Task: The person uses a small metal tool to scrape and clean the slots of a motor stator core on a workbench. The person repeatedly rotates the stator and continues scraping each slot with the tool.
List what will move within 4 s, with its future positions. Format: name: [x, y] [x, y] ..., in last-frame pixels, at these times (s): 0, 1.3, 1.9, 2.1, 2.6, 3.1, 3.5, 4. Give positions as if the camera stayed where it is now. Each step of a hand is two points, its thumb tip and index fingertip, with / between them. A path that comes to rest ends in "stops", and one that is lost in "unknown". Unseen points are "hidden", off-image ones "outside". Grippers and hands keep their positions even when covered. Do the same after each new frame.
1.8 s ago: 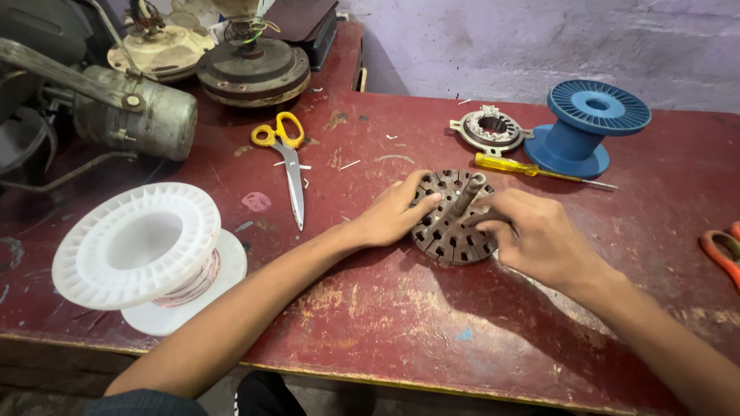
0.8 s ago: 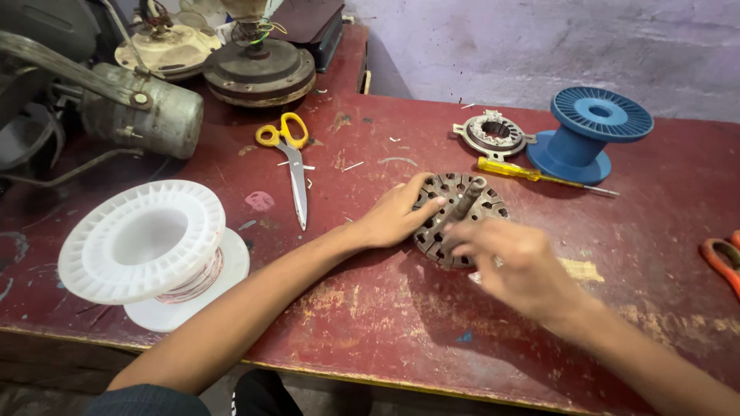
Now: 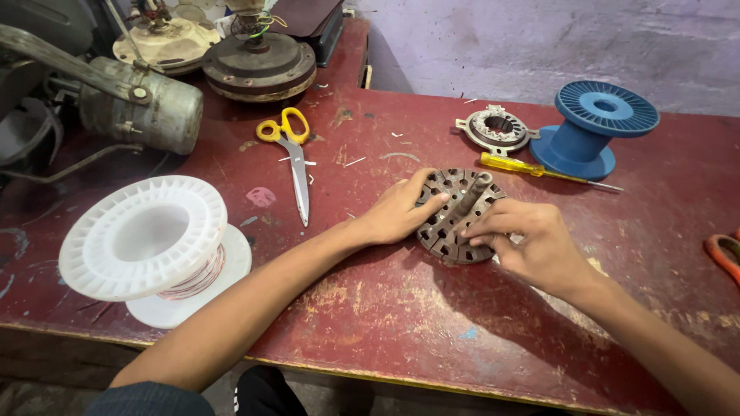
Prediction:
small metal scraping tool: [471, 237] hidden hidden hidden hidden [455, 247] [453, 246] hidden
right hand: [496, 240]/[470, 231] [485, 247]/[454, 243] stops

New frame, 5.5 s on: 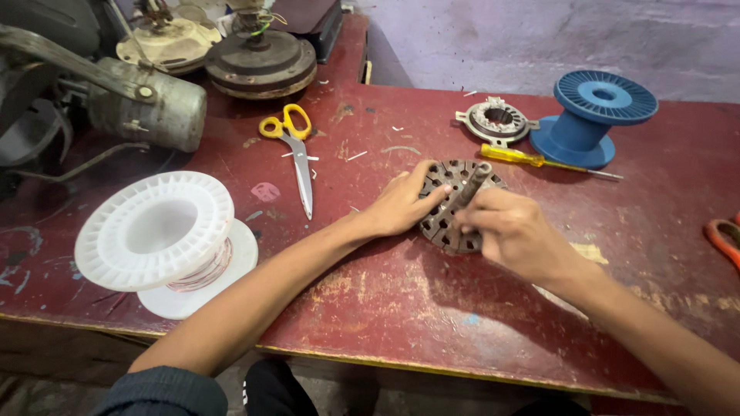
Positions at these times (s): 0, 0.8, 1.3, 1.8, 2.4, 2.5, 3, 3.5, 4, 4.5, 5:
small metal scraping tool: hidden hidden [498, 204] [535, 167] [512, 205] [496, 222] [507, 192] [498, 196] [483, 215] hidden hidden
right hand: [484, 229]/[456, 218] [485, 233]/[452, 229] [512, 201]/[491, 200] [527, 169]/[521, 159] [496, 218]/[490, 207] [489, 228]/[484, 219] [505, 197]/[495, 184] [502, 197]/[485, 190] [504, 206]/[478, 200] [514, 184]/[495, 176] [515, 196]/[494, 188]

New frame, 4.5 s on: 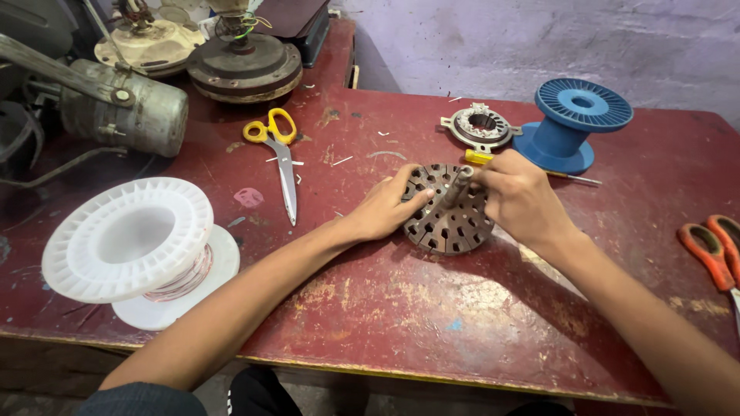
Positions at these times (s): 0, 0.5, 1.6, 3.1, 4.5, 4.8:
small metal scraping tool: hidden hidden [499, 182] [485, 200] [480, 203] [483, 198]
left hand: [428, 193]/[420, 169] [429, 193]/[419, 167] [435, 201]/[415, 166] [441, 212]/[419, 177] stops
right hand: [496, 188]/[477, 181] [497, 200]/[476, 192] [500, 183]/[494, 173] [478, 209]/[481, 192] [494, 208]/[477, 201] [497, 204]/[481, 201]

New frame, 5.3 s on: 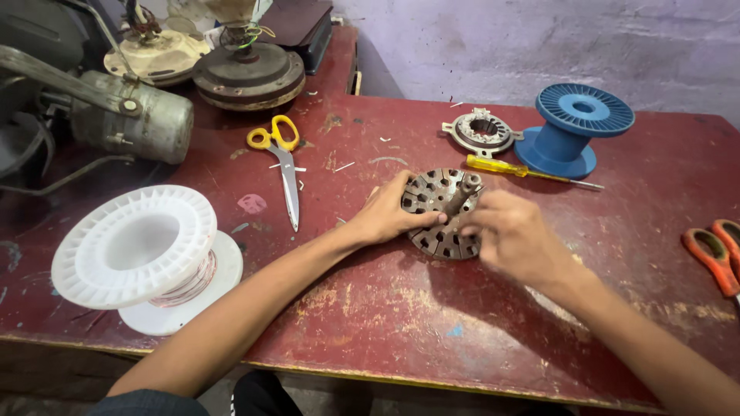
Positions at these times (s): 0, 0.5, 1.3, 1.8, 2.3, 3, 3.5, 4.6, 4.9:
small metal scraping tool: [465, 229] [479, 209] [470, 223] [473, 207] [479, 209] [468, 220] [475, 207] [467, 217] [466, 217]
right hand: [488, 220]/[464, 218] [495, 216]/[472, 209] [496, 219]/[472, 217] [491, 214]/[475, 203] [500, 208]/[478, 200] [490, 216]/[467, 207] [493, 208]/[475, 200] [488, 222]/[459, 211] [482, 220]/[460, 212]

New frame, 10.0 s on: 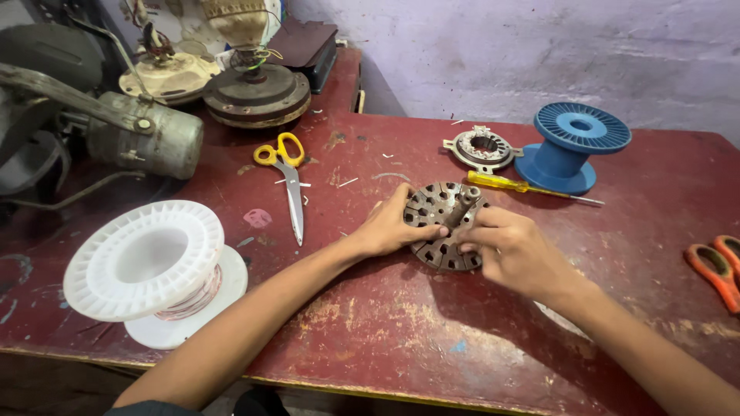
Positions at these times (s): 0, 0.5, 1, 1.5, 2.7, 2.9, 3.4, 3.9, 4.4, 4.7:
small metal scraping tool: [460, 244] [479, 219] [463, 237] [475, 226] [460, 235] [465, 252] [463, 249] [463, 258] [470, 237] [459, 249]
right hand: [488, 239]/[462, 234] [496, 227]/[477, 218] [488, 235]/[468, 228] [492, 235]/[472, 227] [488, 243]/[464, 234] [490, 251]/[465, 246] [488, 256]/[465, 247] [490, 267]/[467, 258] [496, 244]/[473, 236] [486, 260]/[464, 251]

